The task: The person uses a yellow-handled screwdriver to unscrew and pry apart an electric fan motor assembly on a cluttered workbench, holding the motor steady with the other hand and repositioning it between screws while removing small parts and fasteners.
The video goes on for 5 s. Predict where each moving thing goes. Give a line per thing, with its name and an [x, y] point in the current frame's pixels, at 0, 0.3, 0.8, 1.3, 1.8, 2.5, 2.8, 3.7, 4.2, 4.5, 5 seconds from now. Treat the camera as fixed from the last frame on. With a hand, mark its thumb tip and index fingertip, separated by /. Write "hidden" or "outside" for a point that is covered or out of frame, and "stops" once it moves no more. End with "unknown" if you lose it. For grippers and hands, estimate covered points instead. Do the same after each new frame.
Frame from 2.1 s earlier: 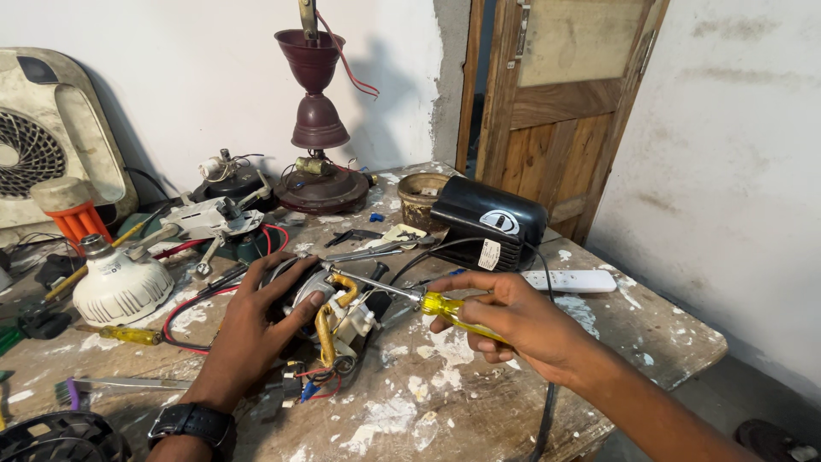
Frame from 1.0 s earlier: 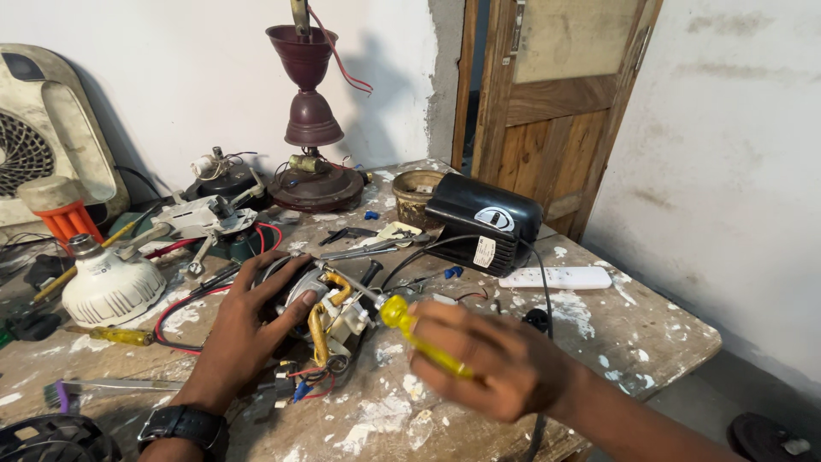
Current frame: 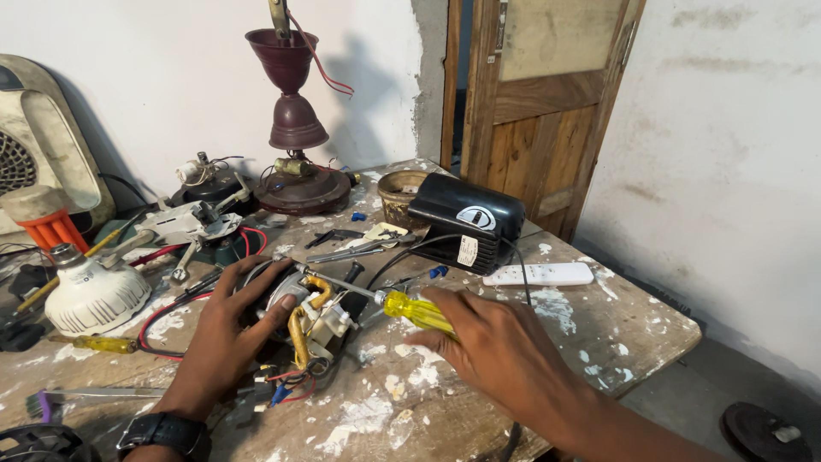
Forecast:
yellow-handled screwdriver: [387, 300] [394, 294] [396, 300] [401, 303] [398, 307] [390, 299] [388, 301] [398, 302] [400, 313] [401, 306] [395, 312]
right hand: [424, 338]/[427, 293] [442, 316]/[407, 299] [436, 324]/[414, 308] [450, 334]/[422, 315] [421, 326]/[423, 307] [431, 340]/[409, 319] [419, 331]/[421, 302] [429, 336]/[425, 291] [454, 334]/[410, 302] [420, 333]/[421, 309] [400, 355]/[417, 301]

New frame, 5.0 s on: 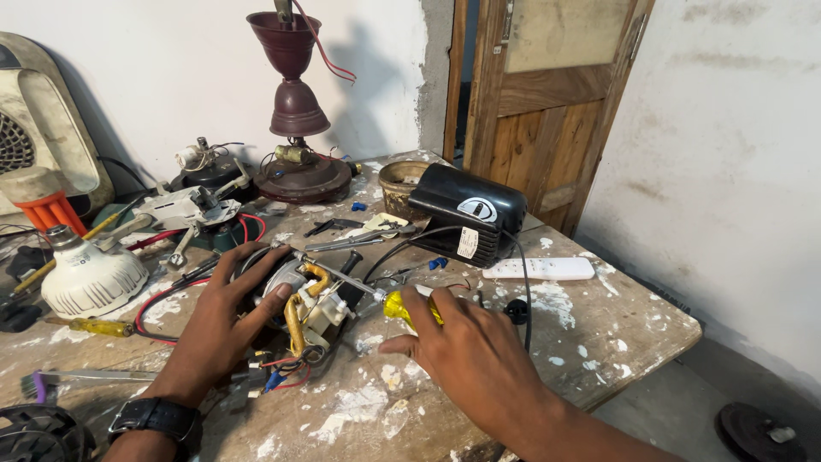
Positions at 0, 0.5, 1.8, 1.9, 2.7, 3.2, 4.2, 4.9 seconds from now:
yellow-handled screwdriver: [389, 302] [391, 298] [222, 309] [232, 301] stops
electric fan motor assembly: [301, 304] [301, 303] [275, 279] [274, 272] [288, 268] stops
left hand: [287, 291]/[285, 248] [286, 291]/[285, 249] [234, 261]/[253, 250] [264, 260]/[255, 240] [257, 270]/[250, 248] stops
right hand: [392, 345]/[411, 292] [451, 315]/[401, 277] [320, 254]/[334, 248] [317, 259]/[323, 256] [325, 255]/[325, 256] [320, 261]/[328, 267] stops

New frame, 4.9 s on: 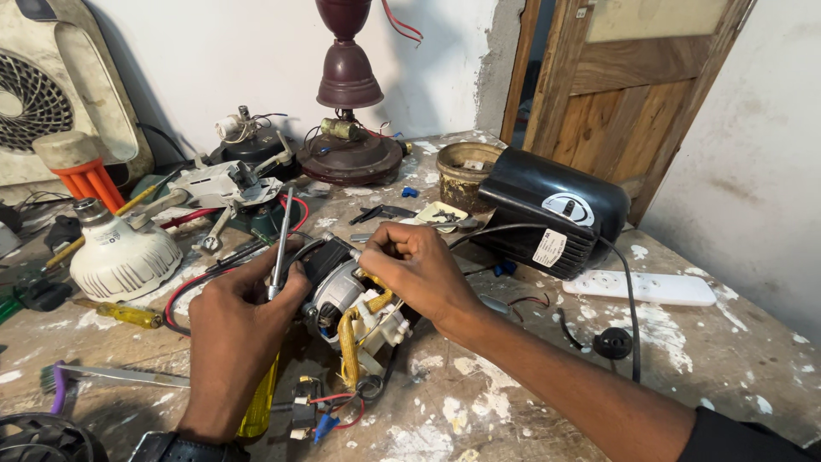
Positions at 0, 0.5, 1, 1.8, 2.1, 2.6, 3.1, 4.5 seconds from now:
yellow-handled screwdriver: [271, 308] [230, 282] [273, 260] [443, 240] [506, 239] [502, 282] [500, 281] [477, 347]
electric fan motor assembly: [346, 298] [343, 309] [343, 309] [354, 318] [360, 313] [365, 309] [359, 309] [348, 310]
left hand: [298, 271]/[285, 242] [238, 236]/[254, 226] [225, 238]/[277, 229] [352, 315]/[322, 241] [376, 331]/[346, 252] [375, 332]/[349, 250] [372, 331]/[347, 253] [407, 344]/[424, 300]
right hand: [365, 261]/[372, 273] [338, 264]/[369, 256] [344, 298]/[316, 255] [457, 250]/[421, 231] [510, 252]/[511, 238] [486, 295]/[508, 283] [481, 272]/[475, 290] [469, 380]/[454, 285]

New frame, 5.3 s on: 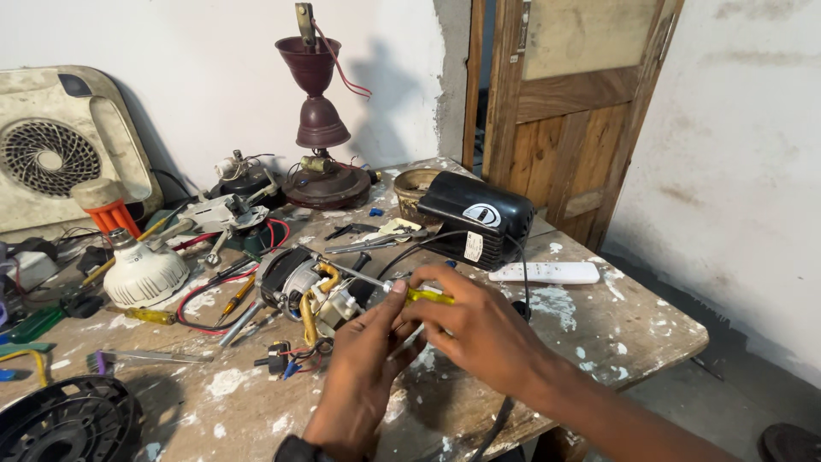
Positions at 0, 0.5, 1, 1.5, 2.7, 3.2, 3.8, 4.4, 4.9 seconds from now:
yellow-handled screwdriver: [398, 290] [404, 286] [404, 291] [402, 293] [404, 300] [404, 299] [412, 301] [408, 291] [407, 288]
left hand: [398, 284]/[413, 301] [391, 294]/[408, 288] [392, 276]/[421, 273] [397, 278]/[414, 274] [411, 295]/[424, 285] [409, 296]/[422, 288] [407, 285]/[424, 282] [404, 283]/[421, 280] [401, 275]/[420, 270]
right hand: [428, 333]/[413, 320] [436, 300]/[439, 298] [429, 319]/[427, 283] [426, 322]/[425, 286] [451, 307]/[456, 328] [449, 310]/[448, 321] [440, 329]/[440, 300] [433, 315]/[436, 295] [439, 317]/[424, 275]

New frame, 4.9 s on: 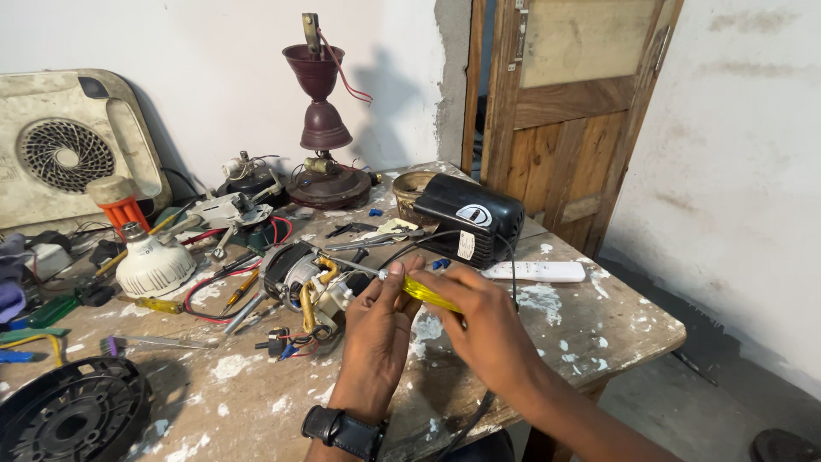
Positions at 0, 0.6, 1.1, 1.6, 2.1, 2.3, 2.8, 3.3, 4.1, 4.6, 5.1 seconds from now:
yellow-handled screwdriver: [398, 280] [398, 278] [397, 277] [400, 282] [400, 279] [399, 281] [399, 278] [395, 280] [273, 278] [264, 259] [261, 261]
left hand: [393, 268]/[412, 265] [391, 269]/[409, 263] [393, 267]/[410, 263] [392, 270]/[410, 267] [395, 270]/[410, 265] [394, 274]/[410, 268] [388, 267]/[406, 263] [386, 268]/[404, 267] [307, 267]/[287, 269] [310, 248]/[283, 249] [306, 247]/[283, 249]
right hand: [425, 305]/[412, 267] [421, 300]/[412, 255] [407, 308]/[415, 258] [425, 305]/[420, 290] [417, 297]/[411, 278] [420, 299]/[423, 270] [428, 302]/[419, 275] [433, 323]/[415, 298] [342, 250]/[344, 240] [335, 257]/[330, 253] [332, 258]/[331, 257]

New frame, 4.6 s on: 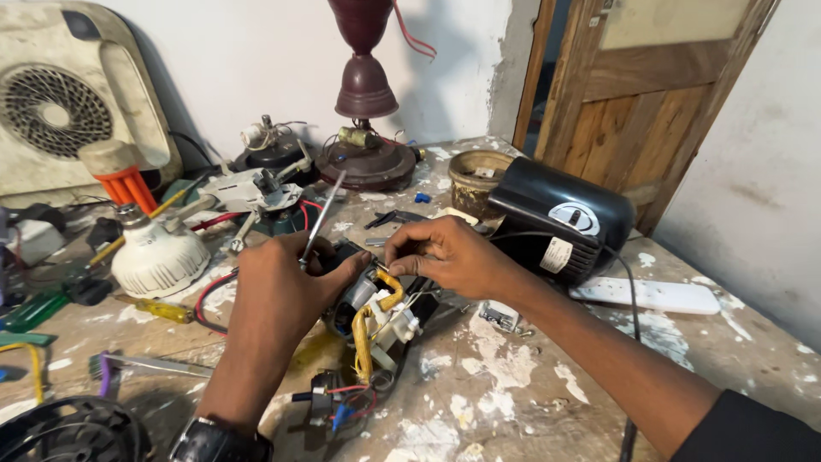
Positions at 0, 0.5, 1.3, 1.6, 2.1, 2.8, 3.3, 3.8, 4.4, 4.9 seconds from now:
yellow-handled screwdriver: [300, 273] [295, 276] [291, 275] [293, 279] [291, 281] [293, 285] [289, 284] [283, 288] [292, 286] [294, 268]
long thin metal bolt: [381, 264] [370, 259] [383, 269] [385, 271] [385, 275] [404, 265] [494, 310] [540, 318] [547, 324] hidden
left hand: [361, 261]/[324, 258] [356, 260]/[324, 259] [352, 262]/[320, 263] [351, 263]/[321, 259] [350, 263]/[321, 257] [349, 266]/[322, 258] [346, 267]/[321, 259] [344, 262]/[323, 256] [347, 267]/[322, 259] [291, 226]/[335, 233]
right hand: [393, 273]/[385, 266] [388, 275]/[386, 271] [410, 287]/[401, 283] [404, 301]/[379, 262] [405, 309]/[401, 286] [434, 272]/[435, 261] [488, 290]/[475, 281] [508, 307]/[500, 301] [507, 315]/[506, 303] [367, 322]/[350, 300]

